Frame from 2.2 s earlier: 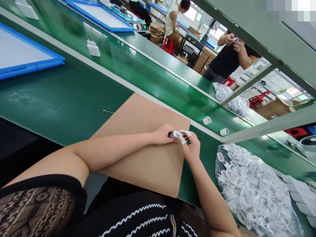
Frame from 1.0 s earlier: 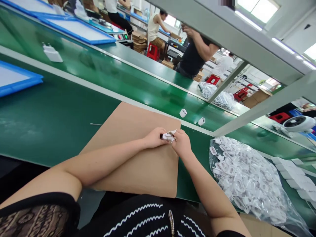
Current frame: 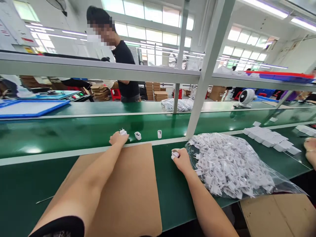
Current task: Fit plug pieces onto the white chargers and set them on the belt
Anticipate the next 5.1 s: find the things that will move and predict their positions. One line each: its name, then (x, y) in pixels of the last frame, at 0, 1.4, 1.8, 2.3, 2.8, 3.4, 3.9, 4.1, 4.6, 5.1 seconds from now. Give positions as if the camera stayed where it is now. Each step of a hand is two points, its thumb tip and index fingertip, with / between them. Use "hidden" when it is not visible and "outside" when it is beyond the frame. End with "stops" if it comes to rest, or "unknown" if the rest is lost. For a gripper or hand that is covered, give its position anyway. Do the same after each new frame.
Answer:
white charger body: (123, 134) (26, 148) stops
white charger body: (138, 136) (136, 171) (135, 171) (137, 171) (140, 164) (122, 133) (100, 141) stops
white charger body: (159, 134) (159, 134) (159, 134) (159, 134) (159, 134) (159, 134) (99, 135) (136, 155) (147, 167) (147, 167)
white two-pin plug piece: (123, 131) (25, 144) stops
white two-pin plug piece: (175, 154) (147, 166) (145, 167) (148, 167) (148, 159) (133, 129) (123, 130) stops
white two-pin plug piece: hidden hidden hidden hidden hidden hidden (167, 155) (167, 157) (158, 160) (153, 164)
left hand: (130, 133)/(122, 132) (154, 174)/(150, 172) (154, 174)/(151, 172) (154, 174)/(151, 172) (153, 164)/(150, 162) (136, 133)/(127, 126) (117, 134)/(115, 132) (143, 153)/(143, 150) (152, 170)/(151, 168) (152, 170)/(150, 168)
right hand: (175, 156)/(173, 150) (152, 166)/(147, 163) (152, 166)/(146, 163) (156, 167)/(149, 168) (168, 155)/(168, 150) (191, 152)/(190, 146) (166, 154)/(169, 152) (163, 153)/(167, 148) (157, 161)/(159, 155) (152, 165)/(153, 159)

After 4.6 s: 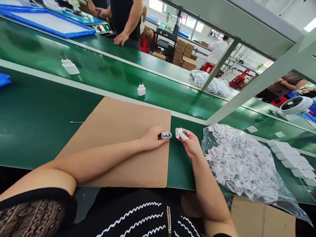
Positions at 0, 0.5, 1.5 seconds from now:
white two-pin plug piece: (179, 134) (174, 136) (168, 133)
right hand: (179, 134)/(179, 129) (173, 135)/(174, 131) (169, 134)/(166, 132)

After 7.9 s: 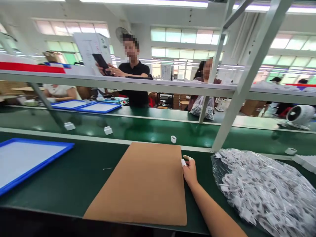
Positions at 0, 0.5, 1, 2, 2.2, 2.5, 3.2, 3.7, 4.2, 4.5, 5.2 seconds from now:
white charger body: (173, 140) (173, 140) (173, 140) (164, 158) (165, 166) (165, 165) (165, 164) (162, 163) (161, 162) (161, 161) (150, 132)
white two-pin plug piece: hidden hidden hidden (198, 157) (187, 161) (171, 155) (166, 153) (156, 157) (158, 157) (158, 156) (152, 128)
white two-pin plug piece: hidden hidden hidden hidden hidden hidden hidden hidden hidden (187, 167) (186, 160)
right hand: (183, 160)/(184, 156) (223, 163)/(225, 162) (227, 163)/(229, 160) (205, 162)/(207, 161) (193, 158)/(196, 158) (178, 153)/(181, 152) (173, 156)/(175, 157) (168, 163)/(164, 161) (171, 165)/(167, 166) (171, 165)/(167, 159) (186, 159)/(185, 159)

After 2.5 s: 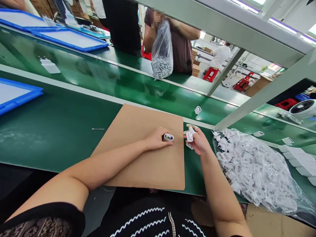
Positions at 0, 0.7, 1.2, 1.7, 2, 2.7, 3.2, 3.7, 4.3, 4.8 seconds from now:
white charger body: (168, 137) (169, 136) (165, 135) (165, 134) (167, 134) (160, 93) (120, 86) stops
white charger body: (198, 110) (198, 110) (198, 110) (198, 110) (198, 110) (198, 110) (164, 99) (174, 139) stops
white two-pin plug piece: (190, 136) (179, 131) (166, 132) (167, 132) (168, 131) (165, 89) (117, 80) stops
white two-pin plug piece: hidden hidden hidden hidden (193, 144) (192, 136) (189, 138) (192, 137) (186, 138) (178, 138)
left hand: (172, 144)/(169, 137) (172, 142)/(170, 137) (172, 142)/(169, 139) (172, 142)/(168, 140) (173, 143)/(169, 140) (156, 98)/(151, 94) (166, 101)/(166, 99) (174, 143)/(177, 140) (177, 146)/(176, 142) (177, 145)/(176, 142)
right hand: (187, 129)/(189, 127) (181, 131)/(181, 131) (173, 136)/(169, 133) (176, 138)/(171, 139) (175, 138)/(171, 131) (191, 135)/(190, 133) (187, 136)/(186, 133) (192, 136)/(192, 130) (185, 135)/(186, 132) (178, 139)/(179, 135)

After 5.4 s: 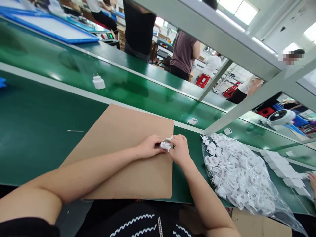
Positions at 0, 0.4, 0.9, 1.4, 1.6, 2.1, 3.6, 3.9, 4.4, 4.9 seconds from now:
white charger body: (164, 145) (175, 151) (171, 114) (111, 89) stops
white charger body: (193, 121) (193, 121) (193, 121) (193, 121) (184, 117) (176, 145) (161, 142) (169, 144) (172, 112) (101, 82)
white two-pin plug piece: (167, 144) (175, 148) (171, 111) (110, 84) stops
white two-pin plug piece: hidden hidden hidden (226, 149) (209, 151) (207, 147) (161, 139) (173, 143) (173, 109) (99, 77)
left hand: (167, 150)/(165, 148) (168, 150)/(166, 146) (162, 114)/(159, 110) (173, 113)/(170, 101) (178, 118)/(177, 113) (169, 146)/(168, 141) (167, 148)/(166, 144) (167, 148)/(167, 143) (162, 113)/(160, 108) (174, 114)/(173, 100)
right hand: (171, 146)/(164, 142) (182, 138)/(183, 133) (205, 146)/(205, 141) (197, 141)/(194, 135) (186, 143)/(185, 137) (185, 137)/(184, 133) (171, 142)/(169, 143) (167, 142)/(166, 140) (198, 141)/(199, 137) (190, 133)/(190, 130)

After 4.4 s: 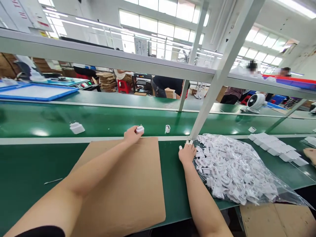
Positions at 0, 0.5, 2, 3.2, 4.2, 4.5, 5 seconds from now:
white charger body: (140, 130) (64, 127) stops
white charger body: (168, 129) (168, 129) (148, 163) (152, 162) (129, 127) (124, 127) (124, 127)
white two-pin plug piece: (140, 128) (61, 124) stops
white two-pin plug piece: hidden (173, 144) (159, 160) (156, 159) (129, 124) (124, 123) (124, 123)
left hand: (142, 133)/(140, 129) (154, 131)/(149, 118) (151, 168)/(150, 166) (152, 168)/(152, 163) (134, 128)/(122, 121) (133, 150)/(128, 141) (129, 160)/(129, 152)
right hand: (183, 147)/(183, 143) (172, 143)/(173, 140) (153, 163)/(146, 162) (151, 161)/(150, 155) (153, 156)/(152, 153) (153, 157)/(152, 153) (159, 161)/(161, 153)

